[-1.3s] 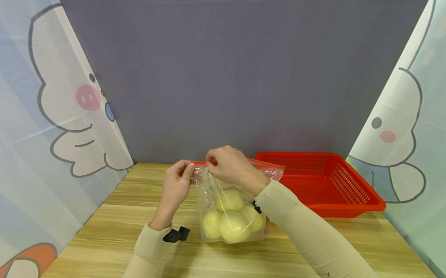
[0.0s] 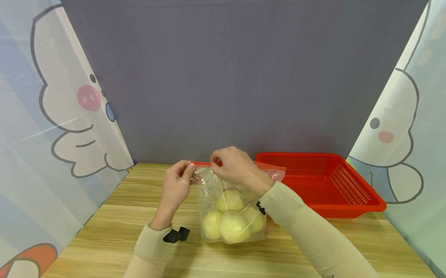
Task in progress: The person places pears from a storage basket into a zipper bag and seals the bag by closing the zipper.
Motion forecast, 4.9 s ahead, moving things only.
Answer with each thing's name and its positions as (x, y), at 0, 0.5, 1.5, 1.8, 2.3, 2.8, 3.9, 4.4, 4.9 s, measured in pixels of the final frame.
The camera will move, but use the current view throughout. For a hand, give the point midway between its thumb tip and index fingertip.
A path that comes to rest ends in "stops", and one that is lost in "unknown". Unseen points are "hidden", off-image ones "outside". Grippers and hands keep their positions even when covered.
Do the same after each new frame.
right hand: (212, 167) (215, 167) (220, 168) (221, 168) (224, 169) (228, 169) (232, 170) (235, 170) (236, 169)

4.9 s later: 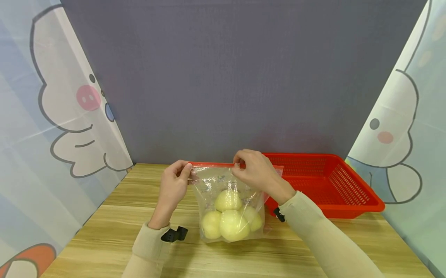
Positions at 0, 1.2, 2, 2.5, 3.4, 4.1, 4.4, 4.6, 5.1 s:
right hand: (236, 169) (238, 169) (241, 170) (243, 170) (248, 169) (250, 169) stops

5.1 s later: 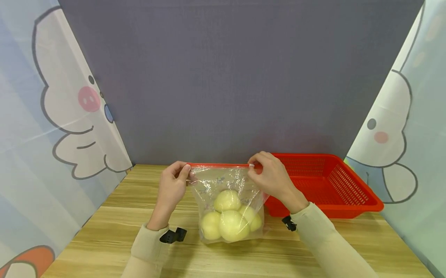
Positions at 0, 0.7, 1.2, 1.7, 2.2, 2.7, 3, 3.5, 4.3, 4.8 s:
right hand: (251, 170) (254, 170) (256, 170) (258, 170) (260, 169) (262, 170) (264, 170) (267, 170) (270, 170) (273, 170)

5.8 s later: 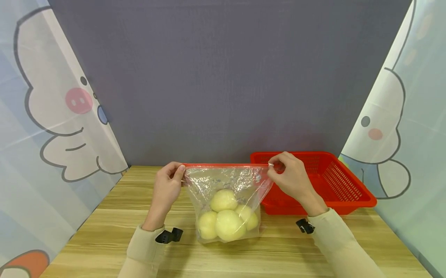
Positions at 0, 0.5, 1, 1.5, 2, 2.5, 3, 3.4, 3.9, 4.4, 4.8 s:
clear zipper bag of pears: (228, 202) (228, 202) (228, 202) (228, 202) (227, 203) (229, 205) (230, 211) (229, 196) (225, 176) (222, 186) (220, 194)
left hand: (183, 171) (183, 170) (183, 171) (182, 171) (187, 168) (208, 171) (216, 189) (208, 170) (207, 162) (204, 198) (204, 221)
right hand: (272, 169) (274, 169) (275, 169) (273, 168) (254, 171) (246, 179) (248, 186) (245, 168) (241, 162) (239, 197) (236, 219)

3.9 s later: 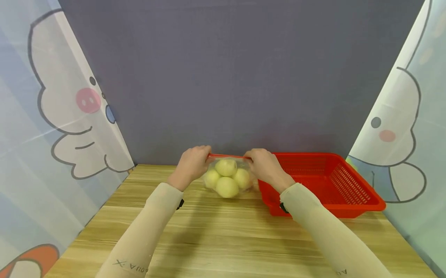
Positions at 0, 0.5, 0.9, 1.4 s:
clear zipper bag of pears: (228, 176) (225, 186) (223, 194) (227, 198)
left hand: (210, 162) (207, 197) (206, 221) (211, 230)
right hand: (244, 162) (242, 198) (239, 219) (240, 225)

